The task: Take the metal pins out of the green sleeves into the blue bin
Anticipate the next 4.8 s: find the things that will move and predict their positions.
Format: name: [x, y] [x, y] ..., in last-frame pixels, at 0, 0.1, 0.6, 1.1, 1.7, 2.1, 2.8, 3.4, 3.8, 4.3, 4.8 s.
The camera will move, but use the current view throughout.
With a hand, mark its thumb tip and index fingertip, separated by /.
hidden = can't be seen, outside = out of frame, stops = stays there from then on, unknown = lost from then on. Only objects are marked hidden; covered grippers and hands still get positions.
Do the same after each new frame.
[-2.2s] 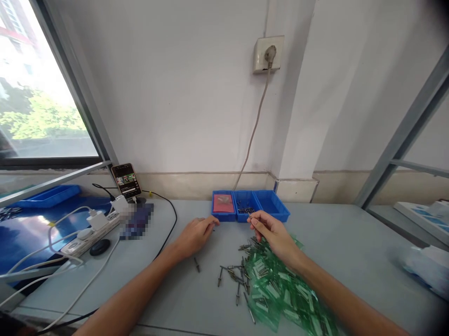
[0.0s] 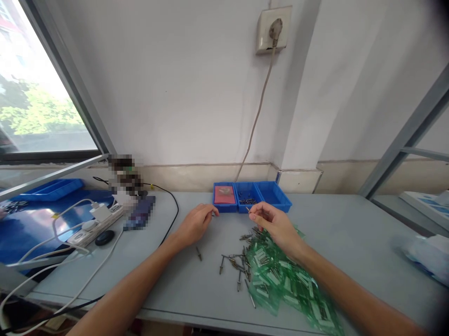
metal pin: [249, 211] [249, 211] [252, 208] [249, 215] [248, 213] [258, 203] [246, 220] hidden hidden hidden hidden
metal pin: [213, 215] [213, 214] [214, 215] hidden hidden hidden [229, 226] [233, 231] stops
left hand: [210, 213]/[217, 216] [210, 213]/[217, 216] [211, 216]/[217, 216] [212, 217]/[218, 218] [214, 218]/[218, 219] [211, 218]/[216, 219] [226, 227]/[228, 227] [231, 231]/[233, 228] [231, 231]/[235, 229] [233, 233]/[237, 230] [232, 233]/[234, 232]
right hand: [250, 213]/[252, 216] [250, 213]/[251, 216] [255, 209]/[252, 215] [250, 215]/[253, 217] [249, 215]/[248, 218] [260, 204]/[261, 205] [247, 221]/[245, 224] [239, 236]/[240, 242] [239, 236]/[240, 238] [240, 234]/[241, 238] [241, 231]/[243, 237]

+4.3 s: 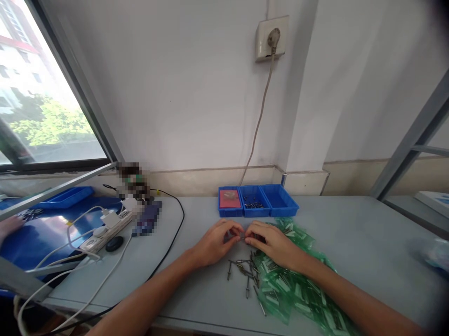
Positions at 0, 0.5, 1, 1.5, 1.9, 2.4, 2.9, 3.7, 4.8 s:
metal pin: [243, 234] [243, 235] [244, 232] [262, 222] [261, 223] [260, 220] [258, 215] [256, 210] [253, 216]
metal pin: [206, 260] [206, 260] [206, 260] [206, 260] [206, 260] [215, 241] [223, 226] stops
left hand: [240, 238]/[243, 234] [239, 238]/[240, 236] [238, 237]/[239, 239] [227, 232]/[218, 228] [209, 241]/[197, 238] [206, 246]/[205, 248] [221, 226]/[220, 228] [221, 227]/[223, 227] [219, 225]/[224, 227]
right hand: [247, 238]/[248, 243] [247, 235]/[250, 241] [251, 228]/[251, 233] [262, 212]/[265, 218] [261, 216]/[263, 219] [260, 219]/[260, 221] [262, 215]/[258, 214] [260, 214]/[255, 212] [257, 214]/[251, 216]

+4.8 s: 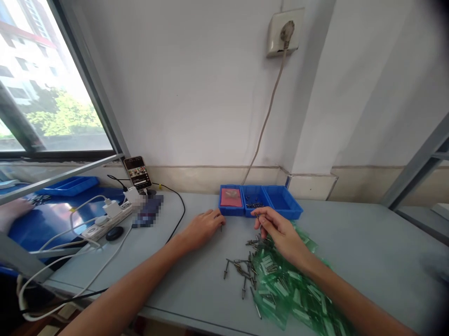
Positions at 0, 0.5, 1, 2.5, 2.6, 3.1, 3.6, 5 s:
metal pin: [254, 215] [258, 210] [262, 209] [259, 216] [259, 216] [262, 215] [257, 221] [263, 214]
metal pin: [222, 227] [222, 226] hidden [230, 221] [230, 222] [223, 225] hidden hidden
left hand: [218, 223]/[223, 225] [219, 223]/[222, 225] [222, 224]/[222, 223] [223, 225]/[234, 222] [224, 225]/[232, 225] [221, 223]/[224, 223] [218, 220]/[218, 223] [220, 220]/[220, 221]
right hand: [258, 214]/[252, 215] [261, 214]/[257, 217] [263, 209]/[261, 219] [260, 211]/[258, 221] [260, 211]/[258, 221] [258, 213]/[262, 216] [255, 220]/[257, 222] [261, 212]/[266, 215]

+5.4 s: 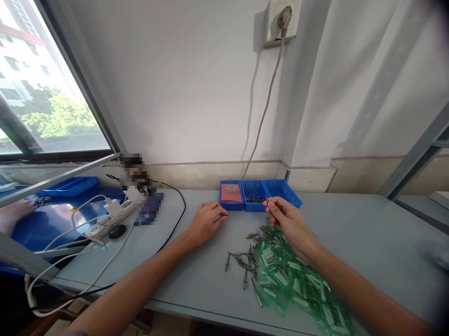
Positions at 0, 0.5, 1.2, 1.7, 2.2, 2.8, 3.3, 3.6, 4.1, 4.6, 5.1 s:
metal pin: hidden hidden hidden hidden hidden hidden hidden hidden [233, 220] [243, 226] [256, 205]
left hand: [225, 216]/[226, 217] [223, 216]/[224, 218] [221, 218]/[220, 219] [223, 219]/[221, 220] [224, 219]/[222, 219] [226, 217]/[224, 217] [228, 217]/[227, 216] [229, 217]/[231, 216] [232, 222]/[235, 219] [238, 230]/[238, 223] [234, 232]/[247, 233]
right hand: [267, 200]/[265, 206] [264, 203]/[265, 209] [269, 198]/[276, 219] [265, 202]/[267, 210] [260, 206]/[263, 211] [265, 204]/[265, 207] [267, 201]/[270, 204] [257, 210]/[256, 208] [251, 227]/[249, 227] [251, 225]/[253, 229] [263, 206]/[261, 214]

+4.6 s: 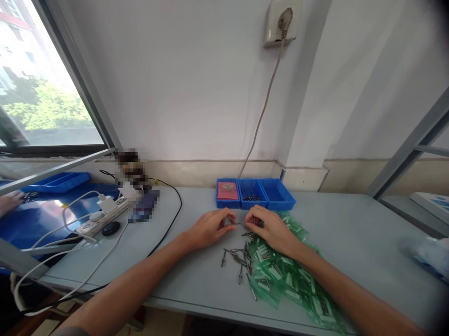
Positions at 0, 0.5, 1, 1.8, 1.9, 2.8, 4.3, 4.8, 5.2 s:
metal pin: [239, 223] [253, 202] [260, 197] [253, 199] [253, 200] [258, 203] [260, 200] [253, 207] [251, 210]
left hand: [234, 227]/[235, 221] [230, 229]/[243, 230] [224, 228]/[247, 234] [228, 226]/[234, 224] [228, 226]/[233, 223] [227, 225]/[233, 221] stops
right hand: [247, 222]/[249, 226] [259, 203]/[257, 211] [264, 198]/[264, 207] [258, 203]/[257, 203] [258, 202]/[256, 203] [261, 198]/[262, 203] [260, 200]/[257, 205] [259, 208]/[256, 209] [256, 211]/[254, 212]

